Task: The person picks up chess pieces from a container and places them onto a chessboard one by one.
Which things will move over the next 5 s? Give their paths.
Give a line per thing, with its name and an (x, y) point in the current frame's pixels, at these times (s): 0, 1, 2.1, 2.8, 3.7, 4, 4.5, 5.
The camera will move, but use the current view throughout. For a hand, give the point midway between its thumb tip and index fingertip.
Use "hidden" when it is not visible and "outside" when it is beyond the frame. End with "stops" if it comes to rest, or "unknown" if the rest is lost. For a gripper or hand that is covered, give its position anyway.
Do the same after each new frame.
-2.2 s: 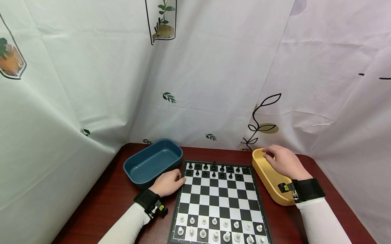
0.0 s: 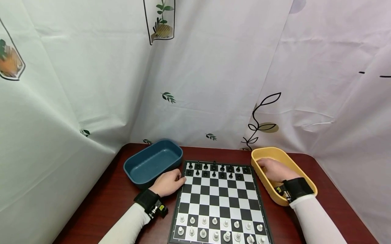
black chess pawn: hidden hidden hidden hidden (248, 167) (246, 171) (248, 176) (247, 177)
right hand: (260, 171) (266, 173) (264, 163) (262, 157) (250, 168) (249, 173) (250, 179) (250, 179)

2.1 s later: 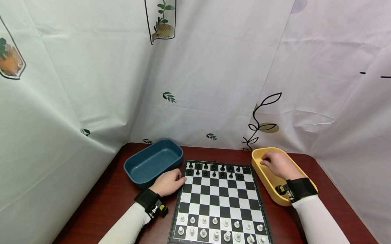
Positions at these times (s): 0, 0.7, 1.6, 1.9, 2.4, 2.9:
black chess pawn: hidden hidden (249, 167) (247, 171) (248, 176) (247, 177)
right hand: (264, 163) (262, 157) (250, 168) (249, 173) (250, 179) (251, 179)

